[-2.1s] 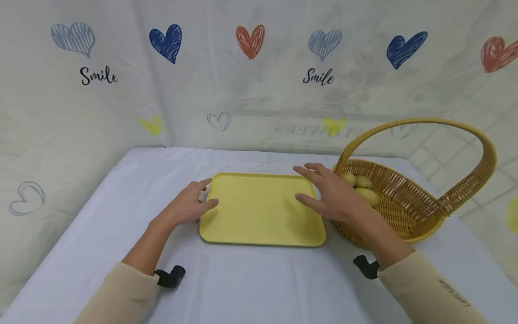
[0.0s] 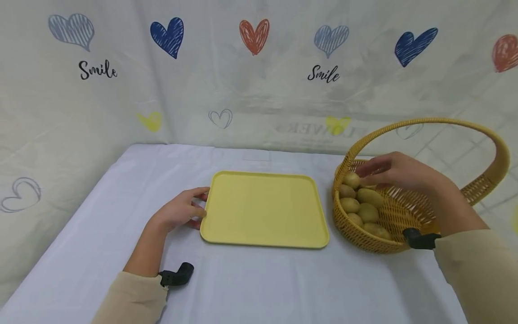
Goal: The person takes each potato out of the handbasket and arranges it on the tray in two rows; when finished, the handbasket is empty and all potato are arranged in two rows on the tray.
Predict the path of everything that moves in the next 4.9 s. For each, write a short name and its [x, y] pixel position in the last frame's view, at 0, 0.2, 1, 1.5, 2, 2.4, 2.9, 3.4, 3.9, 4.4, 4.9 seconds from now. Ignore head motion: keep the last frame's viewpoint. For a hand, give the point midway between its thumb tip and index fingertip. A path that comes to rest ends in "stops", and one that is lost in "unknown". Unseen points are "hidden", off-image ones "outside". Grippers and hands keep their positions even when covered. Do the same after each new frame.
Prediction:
small yellow potato: [368, 212] [368, 212] [368, 212] [367, 212] [369, 211] [372, 203] [368, 196] [365, 193] [352, 192] [341, 195] [326, 196]
right hand: [367, 178] [373, 191] [373, 209] [373, 211] [374, 209] [377, 201] [375, 192] [373, 188] [362, 188] [350, 190] [335, 192]

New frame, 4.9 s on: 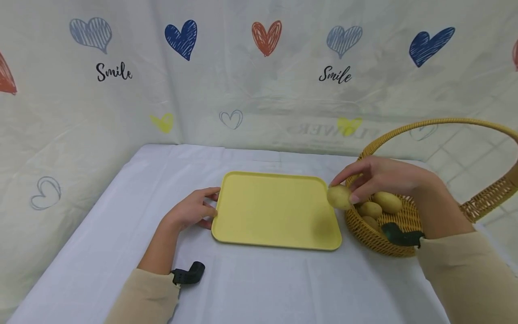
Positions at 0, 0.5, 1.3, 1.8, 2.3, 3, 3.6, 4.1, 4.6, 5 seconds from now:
small yellow potato: [340, 197] [321, 193] [293, 177] [274, 174] [262, 175] [246, 180] [239, 183] stops
right hand: [348, 193] [329, 191] [301, 174] [283, 171] [270, 172] [251, 177] [242, 180] [244, 180] [249, 177] [254, 172]

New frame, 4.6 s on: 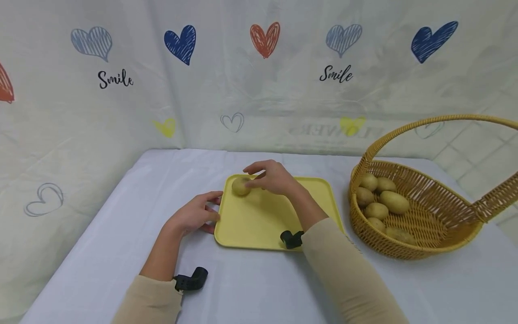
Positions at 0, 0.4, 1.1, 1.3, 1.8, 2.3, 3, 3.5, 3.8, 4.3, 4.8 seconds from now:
right hand: [251, 180] [255, 174] [272, 172] [280, 171] [303, 174] [328, 174] [365, 192] [384, 199] [383, 213] [383, 220] [384, 224]

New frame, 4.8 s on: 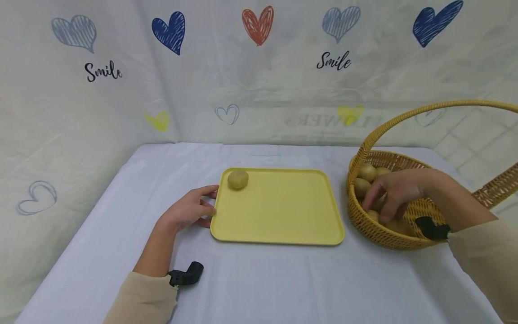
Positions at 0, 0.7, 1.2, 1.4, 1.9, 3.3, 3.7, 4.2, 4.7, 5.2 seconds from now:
small yellow potato: [373, 217] [373, 216] [374, 212] [374, 209] [377, 206] [343, 198] [325, 189] [311, 185] [294, 178] [281, 176]
right hand: [382, 216] [382, 216] [383, 211] [383, 206] [387, 203] [352, 195] [335, 187] [319, 183] [302, 175] [288, 173]

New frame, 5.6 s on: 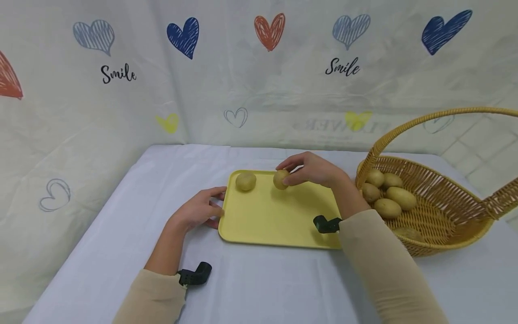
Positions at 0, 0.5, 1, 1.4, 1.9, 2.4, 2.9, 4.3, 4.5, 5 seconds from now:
small yellow potato: [282, 179] [276, 184] [273, 183] [273, 182] stops
right hand: [288, 177] [280, 181] [277, 179] [276, 179] [275, 179] [273, 181] [275, 178] [298, 170] [304, 169] [317, 169]

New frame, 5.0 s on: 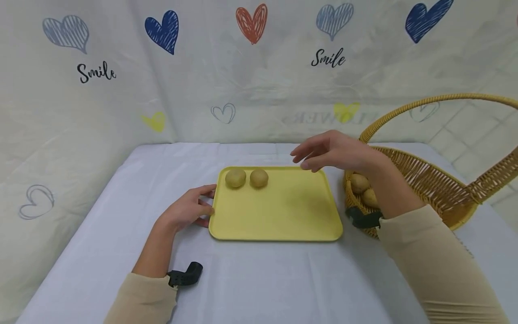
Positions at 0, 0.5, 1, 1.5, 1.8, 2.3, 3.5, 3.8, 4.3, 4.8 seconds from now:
right hand: [305, 162] [315, 166] [333, 171] [358, 182] [371, 185] [380, 192] [403, 212] [402, 217] stops

